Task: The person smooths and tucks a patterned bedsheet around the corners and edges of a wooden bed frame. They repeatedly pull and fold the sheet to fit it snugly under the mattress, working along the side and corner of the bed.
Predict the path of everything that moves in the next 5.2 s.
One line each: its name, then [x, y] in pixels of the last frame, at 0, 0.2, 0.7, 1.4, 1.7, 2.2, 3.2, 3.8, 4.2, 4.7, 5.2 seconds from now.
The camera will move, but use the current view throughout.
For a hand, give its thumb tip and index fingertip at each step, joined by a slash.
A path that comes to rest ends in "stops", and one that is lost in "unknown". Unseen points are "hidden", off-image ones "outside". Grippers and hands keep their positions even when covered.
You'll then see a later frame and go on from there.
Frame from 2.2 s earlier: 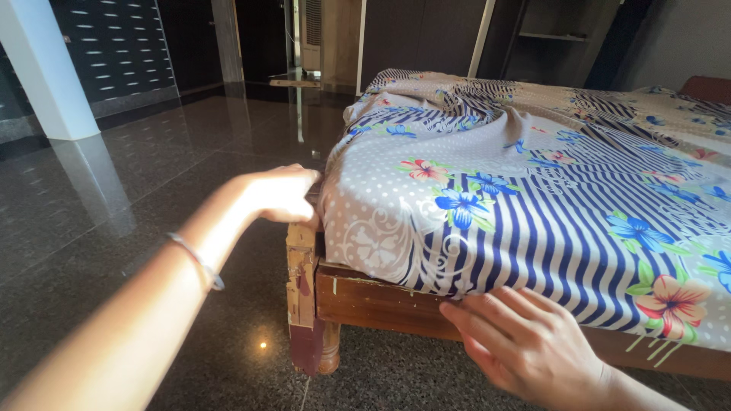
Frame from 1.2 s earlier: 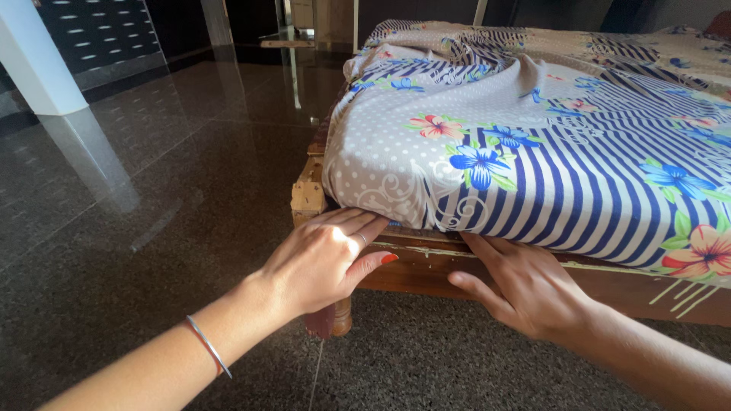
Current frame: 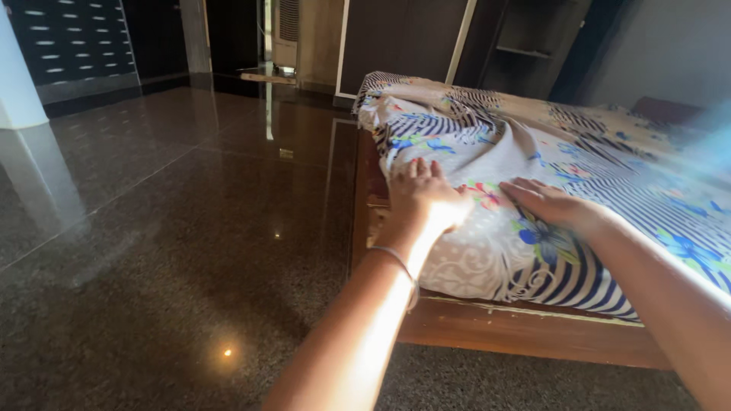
floral and striped bedsheet: [548, 166] [540, 156] [571, 153] [522, 133] [497, 136] [501, 123] [482, 118] [483, 113] [494, 120] [482, 117] [433, 90]
left hand: [464, 186]/[429, 156] [462, 184]/[432, 160] [469, 200]/[441, 197] [417, 142]/[396, 131] [412, 132]/[402, 117] [419, 140]/[426, 132] [449, 136]/[457, 128] [454, 135]/[460, 127] [437, 151]/[448, 149] [440, 148]/[450, 151] [413, 148]/[420, 147]
right hand: [517, 196]/[502, 185] [463, 189]/[445, 172] [606, 175]/[618, 182] [465, 154]/[460, 147] [485, 153]/[487, 147] [480, 148]/[481, 131] [477, 153]/[502, 152] [420, 150]/[452, 153] [426, 154]/[457, 170] [414, 166]/[450, 174] [406, 136]/[438, 142]

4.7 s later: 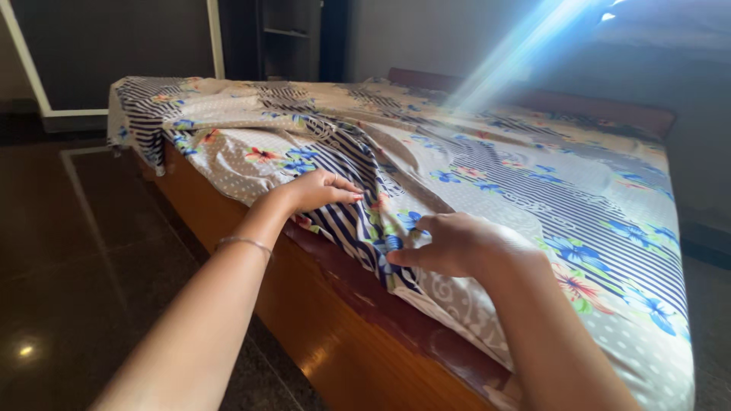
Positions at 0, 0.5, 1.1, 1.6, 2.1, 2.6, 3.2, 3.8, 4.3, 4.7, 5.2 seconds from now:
floral and striped bedsheet: [411, 160] [335, 135] [313, 124] [345, 132] [343, 130] [346, 132] [312, 131] [299, 144] [303, 147] [310, 156] [311, 152]
left hand: [358, 200]/[360, 195] [334, 217]/[334, 207] [319, 200]/[323, 199] [332, 219]/[333, 209] [325, 196]/[324, 198] [326, 200]/[327, 206] [300, 232]/[310, 213] [292, 227]/[304, 224] [308, 234]/[325, 231] [329, 230]/[328, 248] [340, 260]/[326, 258]
right hand: [389, 262]/[412, 243] [353, 221]/[387, 210] [321, 229]/[326, 231] [367, 252]/[391, 230] [396, 210]/[400, 210] [399, 230]/[399, 237] [322, 254]/[345, 235] [329, 251]/[335, 242] [307, 277]/[344, 258] [283, 287]/[345, 244] [366, 285]/[378, 244]

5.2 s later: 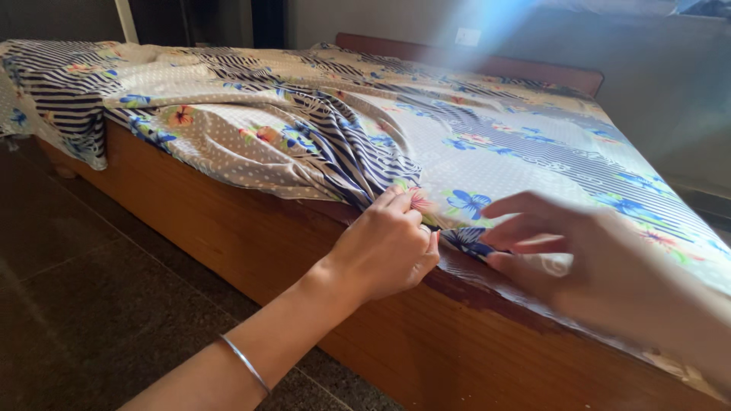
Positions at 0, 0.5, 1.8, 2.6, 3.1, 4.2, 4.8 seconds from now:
floral and striped bedsheet: [388, 120] [401, 109] [412, 115] [431, 120] [397, 116] [362, 120] [406, 112]
left hand: [437, 241]/[409, 241] [468, 246]/[465, 242] [509, 294]/[525, 264] [533, 237]/[535, 228] [457, 256]/[456, 209] [493, 203]/[491, 178] [529, 250]/[516, 235]
right hand: [492, 263]/[484, 218] [482, 296]/[506, 234] [599, 307]/[583, 250] [562, 302]/[581, 245] [496, 285]/[482, 196] [509, 245]/[537, 149] [547, 208]/[542, 174]

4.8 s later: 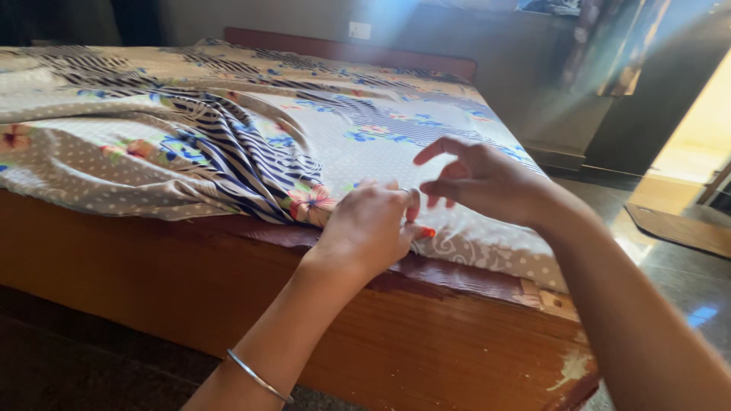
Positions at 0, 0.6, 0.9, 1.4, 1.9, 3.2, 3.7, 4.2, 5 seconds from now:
floral and striped bedsheet: [291, 120] [363, 119] [352, 120] [272, 123] [205, 107] [181, 109] [185, 112] [193, 104] [195, 108]
left hand: [417, 231]/[406, 220] [336, 180]/[310, 160] [323, 174]/[288, 153] [280, 171]/[273, 172] [274, 169]/[267, 174] [220, 172]/[225, 163] [244, 201]/[258, 195] [269, 206]/[271, 207] [183, 167]/[182, 169]
right hand: [424, 194]/[418, 164] [426, 209]/[433, 184] [423, 210]/[431, 180] [408, 199]/[435, 177] [328, 185]/[342, 171] [285, 190]/[294, 181] [309, 220]/[297, 191] [291, 233]/[285, 189] [277, 204]/[274, 176]

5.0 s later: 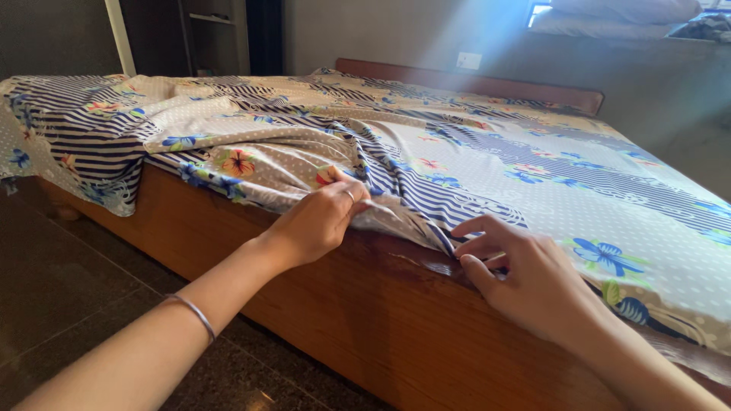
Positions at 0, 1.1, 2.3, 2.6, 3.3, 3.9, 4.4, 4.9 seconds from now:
left hand: [363, 206]/[359, 207] [379, 203]/[372, 195] [440, 262]/[423, 252] [423, 280]/[421, 248] [400, 287]/[394, 221] [391, 271]/[385, 233] [371, 255]/[366, 216] [373, 261]/[362, 235]
right hand: [465, 260]/[458, 226] [473, 261]/[453, 226] [438, 289]/[435, 216] [440, 287]/[432, 226] [403, 293]/[393, 204] [386, 281]/[385, 194] [376, 265]/[379, 187] [382, 271]/[366, 183]

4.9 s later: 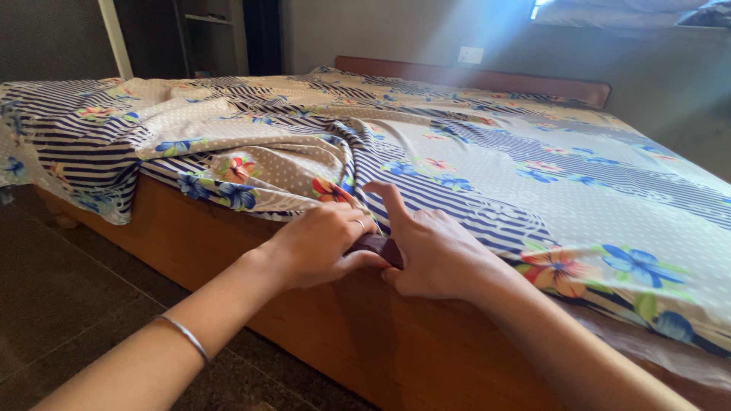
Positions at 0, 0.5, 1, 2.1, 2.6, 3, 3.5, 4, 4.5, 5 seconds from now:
floral and striped bedsheet: [388, 148] [385, 138] [374, 142] [349, 115] [337, 107] [406, 124] [429, 124] [423, 132] [360, 129] [354, 124]
left hand: [379, 263]/[367, 236] [370, 249]/[358, 214] [316, 174]/[297, 148] [288, 155]/[290, 155] [276, 178]/[273, 186] [283, 182]/[279, 187] [284, 163]/[277, 169] [296, 169]/[288, 175] [302, 167]/[294, 160] [314, 172]/[320, 165]
right hand: [388, 273]/[370, 181] [367, 267]/[366, 180] [468, 189]/[478, 185] [333, 198]/[342, 163] [344, 179]/[354, 177] [331, 196]/[342, 191] [466, 203]/[462, 199] [483, 213]/[483, 197] [484, 223]/[479, 193] [514, 230]/[504, 217]

